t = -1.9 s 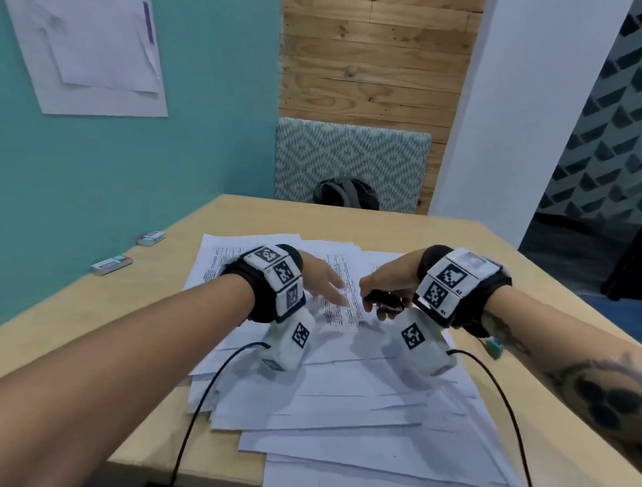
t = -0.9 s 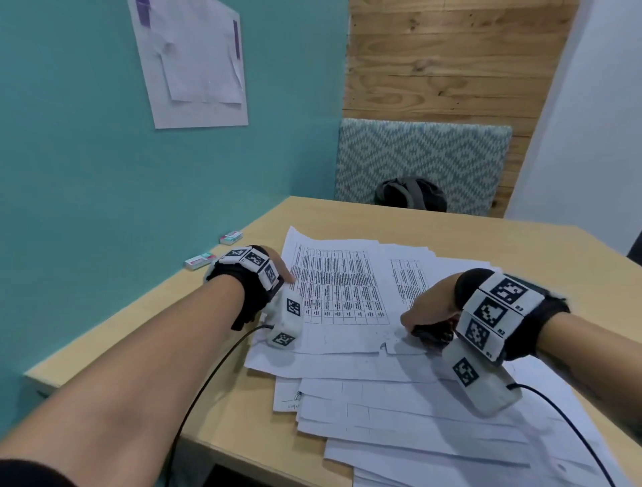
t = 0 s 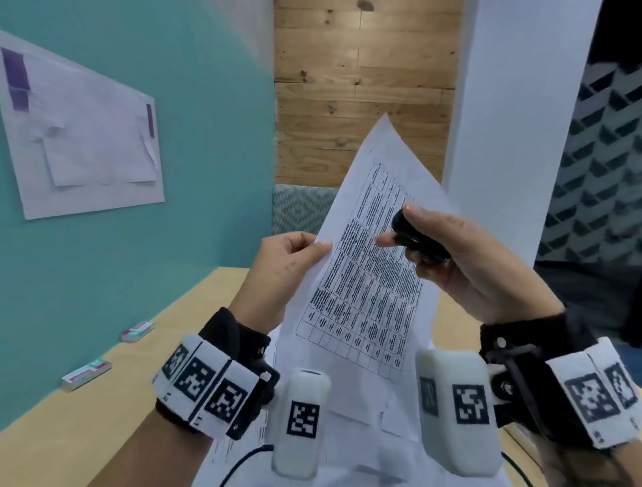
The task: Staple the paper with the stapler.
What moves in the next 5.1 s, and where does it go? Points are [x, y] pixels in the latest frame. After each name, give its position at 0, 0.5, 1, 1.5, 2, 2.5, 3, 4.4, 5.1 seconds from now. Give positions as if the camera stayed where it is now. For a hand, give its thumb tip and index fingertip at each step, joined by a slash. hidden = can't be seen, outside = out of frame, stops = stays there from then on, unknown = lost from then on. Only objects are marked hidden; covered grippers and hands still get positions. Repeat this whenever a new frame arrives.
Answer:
small black stapler: [416, 238] [379, 246] [371, 256] [370, 261] [371, 263] [375, 275] [383, 276] [393, 290] [367, 267]
set of printed table sheets: [366, 281] [369, 292] [371, 306] [376, 308] [373, 308] [376, 319] [377, 319] [363, 317] [358, 323]
left hand: [332, 243]/[333, 252] [352, 248]/[362, 255] [355, 254]/[365, 260] [356, 254]/[365, 261] [356, 255]/[368, 265] [360, 267]/[371, 276] [373, 282]/[365, 288] [331, 278]/[330, 277] [343, 282]/[355, 275]
right hand: [405, 207]/[393, 221] [373, 222]/[364, 239] [360, 225]/[367, 247] [359, 234]/[372, 252] [352, 241]/[373, 256] [363, 254]/[383, 266] [367, 257]/[373, 271] [375, 272]/[398, 284] [362, 242]/[355, 263]

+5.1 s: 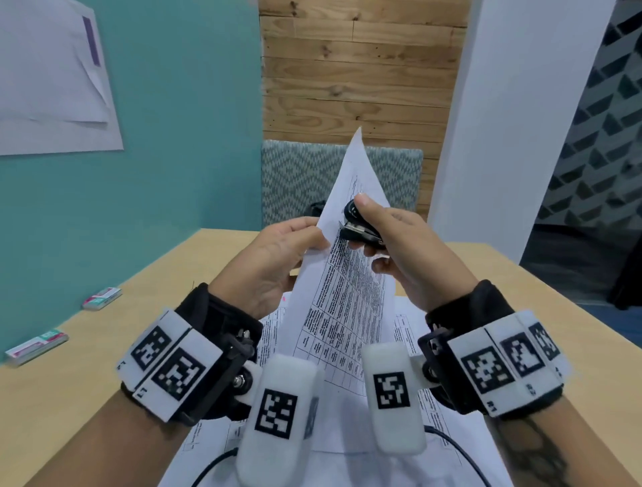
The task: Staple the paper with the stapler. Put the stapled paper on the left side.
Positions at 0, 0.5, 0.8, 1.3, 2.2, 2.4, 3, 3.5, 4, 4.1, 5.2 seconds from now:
small black stapler: [359, 227] [354, 225] [350, 226] [358, 227] [356, 236] [355, 232] [376, 244] [409, 307] [448, 370] [459, 366] [347, 410]
set of printed table sheets: [346, 296] [347, 297] [350, 297] [350, 294] [355, 304] [354, 302] [348, 299] [322, 347] [347, 398] [373, 404] [152, 398]
left hand: [328, 245]/[344, 236] [336, 222]/[346, 231] [336, 221]/[349, 229] [338, 217]/[356, 228] [352, 233]/[345, 246] [349, 226]/[340, 243] [334, 242]/[323, 254] [267, 292]/[261, 307] [286, 349]/[274, 343] [308, 347]/[300, 348] [81, 376]/[67, 357]
right hand: [353, 194]/[344, 222] [347, 195]/[363, 228] [337, 197]/[353, 223] [342, 199]/[361, 218] [333, 209]/[357, 230] [333, 212]/[355, 226] [361, 216]/[371, 245] [397, 291]/[423, 316] [430, 351]/[454, 380] [440, 350]/[465, 377] [323, 393]/[361, 407]

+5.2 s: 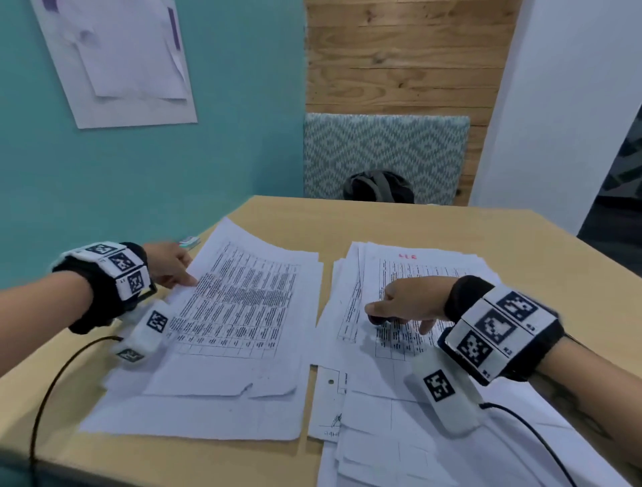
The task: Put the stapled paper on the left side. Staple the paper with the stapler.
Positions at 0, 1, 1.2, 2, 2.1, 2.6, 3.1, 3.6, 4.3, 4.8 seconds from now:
small black stapler: [383, 318] [390, 315] [400, 312] [421, 257] [416, 255] [408, 274] [416, 262] [399, 281] [392, 288] [394, 294]
set of printed sheets with red writing: [416, 273] [416, 273] [416, 273] [411, 306] [407, 306] [403, 315] [417, 316] [418, 323] [413, 326] [412, 330]
left hand: [185, 290]/[177, 274] [301, 356]/[314, 312] [360, 299]/[352, 297] [361, 301]/[359, 295] [359, 297]/[358, 294] [371, 304]/[359, 289] [388, 289]/[383, 260] [377, 283]/[379, 267] [378, 286]/[375, 275] [376, 288]/[378, 281]
right hand: [364, 304]/[394, 318] [372, 301]/[392, 321] [382, 293]/[389, 312] [412, 230]/[410, 262] [410, 228]/[406, 260] [400, 248]/[401, 276] [405, 234]/[408, 267] [382, 255]/[385, 287] [377, 264]/[387, 291] [377, 271]/[384, 294]

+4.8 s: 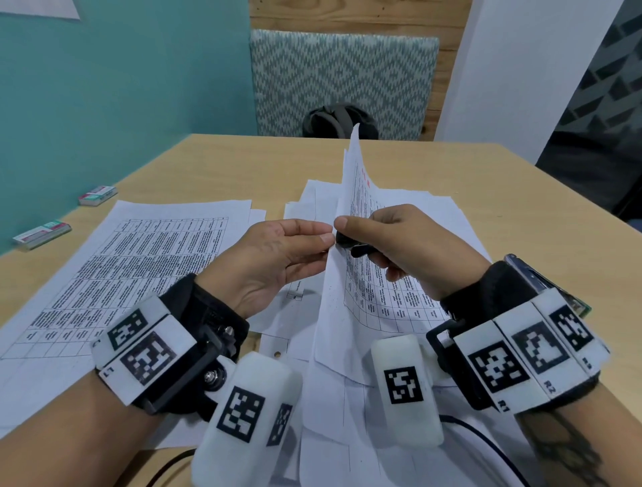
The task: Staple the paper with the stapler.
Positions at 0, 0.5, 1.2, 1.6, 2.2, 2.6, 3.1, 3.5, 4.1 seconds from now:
small black stapler: [354, 244] [353, 248] [351, 250] [354, 251] [356, 249] [374, 245] [349, 212] [341, 220] [346, 228]
set of printed sheets with red writing: [376, 286] [376, 286] [374, 286] [375, 285] [370, 285] [374, 277] [361, 262] [360, 268] [362, 268]
left hand: [333, 239]/[335, 230] [341, 254]/[341, 231] [339, 254]/[338, 245] [338, 253]/[340, 243] [341, 262]/[326, 243] [336, 266]/[339, 240] [335, 233]/[334, 231] [328, 223]/[336, 231] [329, 225]/[336, 232]
right hand: [333, 217]/[343, 245] [333, 225]/[350, 251] [329, 228]/[341, 258] [333, 230]/[350, 257] [338, 228]/[344, 256] [357, 229]/[394, 240] [327, 188]/[333, 224] [320, 193]/[333, 236] [324, 207]/[349, 233]

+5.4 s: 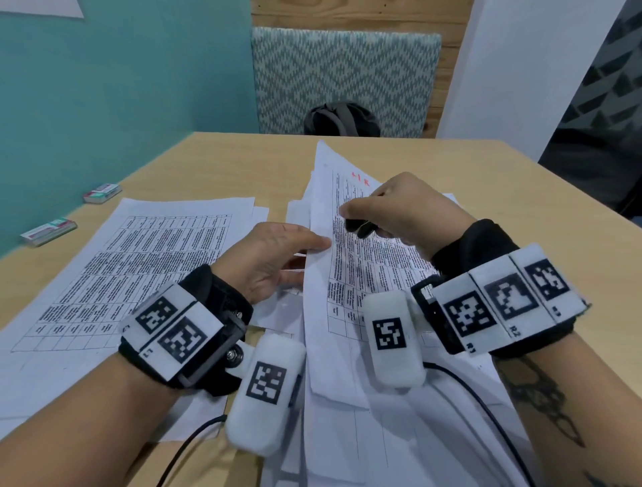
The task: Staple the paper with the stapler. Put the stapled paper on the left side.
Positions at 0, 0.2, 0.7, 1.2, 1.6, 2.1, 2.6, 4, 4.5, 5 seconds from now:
small black stapler: [359, 227] [368, 236] [378, 203] [441, 189] [395, 268] [386, 295] [385, 296] [390, 214] [382, 197] [371, 227]
set of printed sheets with red writing: [363, 266] [365, 270] [370, 249] [292, 151] [165, 259] [154, 269] [132, 291] [149, 264] stops
set of printed table sheets: hidden hidden hidden [389, 288] [389, 288] [389, 288] [389, 288] [418, 271] [409, 252] [393, 271]
left hand: [332, 244]/[329, 244] [331, 245]/[329, 245] [344, 255]/[342, 233] [244, 128]/[212, 110] [101, 284]/[91, 278] [69, 324]/[97, 275] outside/[191, 365] [344, 236]/[331, 233] [351, 226]/[331, 215] [345, 228]/[336, 216]
right hand: [344, 207]/[349, 231] [347, 220]/[363, 237] [355, 183]/[393, 203] [428, 161]/[452, 188] [372, 249]/[401, 274] [364, 296]/[383, 294] [365, 301]/[381, 294] [371, 192]/[388, 226] [362, 164]/[364, 199] [348, 197]/[346, 231]

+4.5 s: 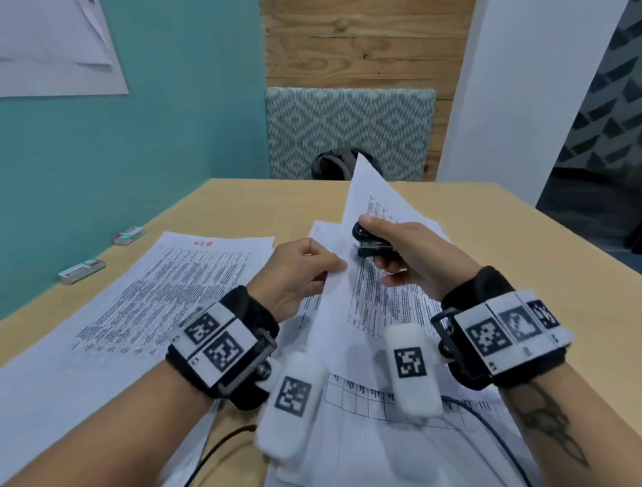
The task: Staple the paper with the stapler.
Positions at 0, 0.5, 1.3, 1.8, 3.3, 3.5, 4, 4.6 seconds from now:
small black stapler: [371, 242] [363, 267] [357, 277] [365, 276] [383, 254] [361, 249] [378, 233] [389, 230]
set of printed table sheets: [386, 291] [375, 307] [374, 311] [372, 313] [380, 304] [371, 299] [374, 291] [378, 287]
left hand: [346, 267]/[328, 258] [341, 268]/[333, 258] [341, 271]/[326, 264] [343, 273]/[329, 265] [342, 286]/[345, 275] [343, 284]/[349, 269] [347, 255]/[348, 253] [347, 262]/[348, 262]
right hand: [354, 215]/[356, 244] [342, 242]/[342, 271] [341, 258]/[354, 278] [348, 258]/[352, 277] [366, 230]/[364, 259] [340, 228]/[345, 255] [366, 207]/[368, 232] [379, 205]/[375, 228]

